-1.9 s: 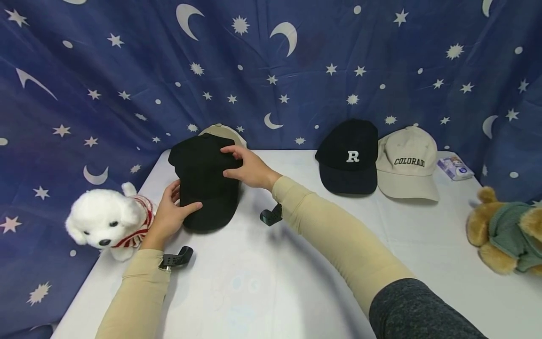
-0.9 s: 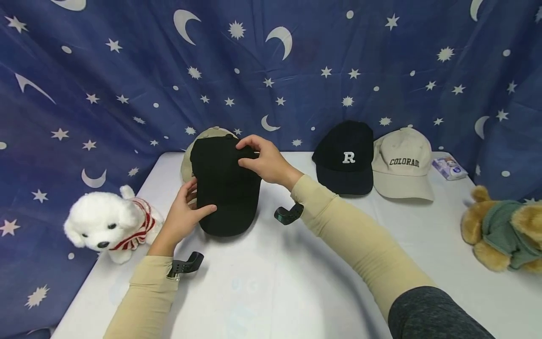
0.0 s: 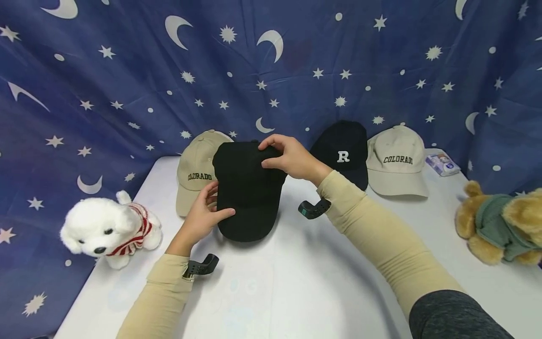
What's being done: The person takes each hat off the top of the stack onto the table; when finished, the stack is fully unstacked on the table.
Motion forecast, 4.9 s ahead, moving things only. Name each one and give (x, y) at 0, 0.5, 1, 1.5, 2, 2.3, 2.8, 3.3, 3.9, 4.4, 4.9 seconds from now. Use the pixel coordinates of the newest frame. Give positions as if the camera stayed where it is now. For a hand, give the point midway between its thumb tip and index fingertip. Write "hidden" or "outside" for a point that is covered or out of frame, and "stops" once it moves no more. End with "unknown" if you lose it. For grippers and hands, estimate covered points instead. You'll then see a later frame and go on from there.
plain black cap: (249, 190) (257, 190) (264, 190) (271, 189) (276, 187) (277, 186) (277, 186) (277, 183) (282, 183) (292, 189) (302, 194)
left hand: (225, 194) (233, 194) (238, 199) (244, 207) (249, 208) (250, 209) (253, 208) (256, 204) (261, 205) (270, 212) (279, 217)
right hand: (260, 158) (269, 156) (276, 152) (286, 151) (292, 149) (293, 149) (292, 150) (291, 147) (294, 146) (304, 151) (316, 154)

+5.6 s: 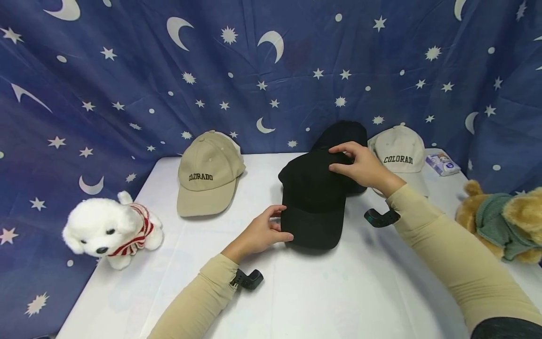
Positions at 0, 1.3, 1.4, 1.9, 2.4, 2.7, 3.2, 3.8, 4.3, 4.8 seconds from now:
plain black cap: (314, 200) (351, 213) (355, 214) (380, 220) (404, 222) (414, 221) (418, 219) (419, 217) (424, 214) (426, 212)
left hand: (289, 222) (324, 234) (327, 235) (348, 241) (373, 244) (386, 246) (391, 241) (397, 242) (403, 240) (407, 241)
right hand: (329, 159) (370, 169) (374, 170) (399, 173) (422, 174) (428, 173) (431, 171) stops

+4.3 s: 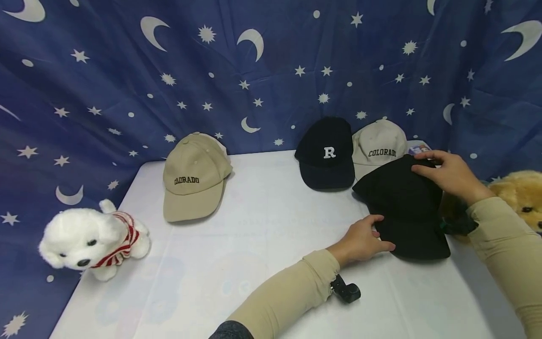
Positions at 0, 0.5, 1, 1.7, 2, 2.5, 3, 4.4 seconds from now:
left hand: (388, 232) (393, 233) (394, 234) (362, 217) (342, 209) (297, 201) (255, 201) (178, 194)
right hand: (412, 161) (413, 161) (412, 163) (410, 158) (396, 158) (369, 164) (338, 171) (278, 180)

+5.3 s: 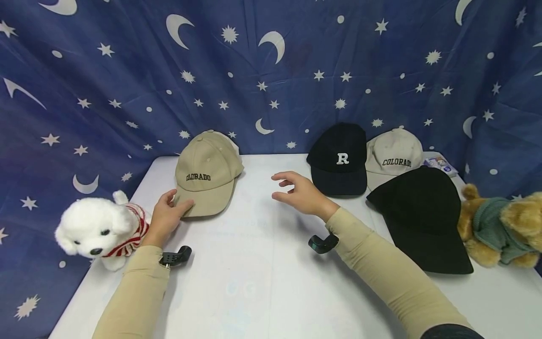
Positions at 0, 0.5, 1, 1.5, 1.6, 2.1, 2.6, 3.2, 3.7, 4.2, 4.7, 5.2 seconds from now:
tan COLORADO cap: (206, 174) (205, 175) (207, 176) (208, 178) (208, 180) (208, 186) (207, 186) (207, 186) (206, 188) (208, 192) (224, 190) (239, 187)
left hand: (182, 194) (184, 195) (185, 196) (187, 198) (188, 199) (188, 205) (188, 205) (188, 206) (187, 207) (188, 204) (199, 206) (213, 203)
right hand: (271, 187) (268, 188) (266, 189) (258, 185) (256, 184) (243, 178) (230, 169) (223, 171) (222, 175) (225, 174) (242, 167) (259, 164)

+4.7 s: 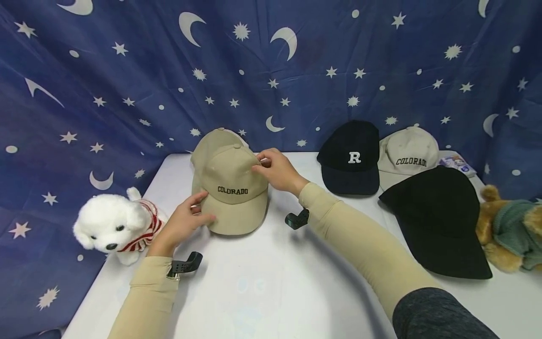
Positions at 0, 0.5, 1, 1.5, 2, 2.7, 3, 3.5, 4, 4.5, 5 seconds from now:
tan COLORADO cap: (235, 188) (249, 185) (260, 186) (272, 186) (287, 194) (306, 201) (315, 205) (326, 208) (333, 209) (341, 209) (352, 211)
left hand: (210, 203) (224, 201) (234, 201) (244, 201) (258, 207) (275, 214) (284, 216) (296, 219) (302, 219) (310, 221) (321, 225)
right hand: (253, 166) (270, 163) (281, 163) (295, 160) (308, 164) (324, 173) (330, 173) (342, 173) (351, 173) (360, 172) (372, 174)

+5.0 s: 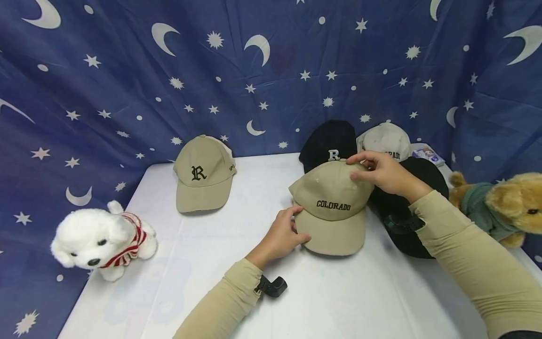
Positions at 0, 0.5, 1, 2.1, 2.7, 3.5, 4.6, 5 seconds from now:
tan COLORADO cap: (333, 205) (331, 207) (332, 206) (350, 204) (349, 203) stops
left hand: (305, 222) (304, 223) (305, 223) (324, 220) (324, 218) (304, 210) (246, 205) (218, 198)
right hand: (348, 169) (346, 170) (345, 169) (364, 166) (363, 165) (366, 159) (325, 168) (305, 172)

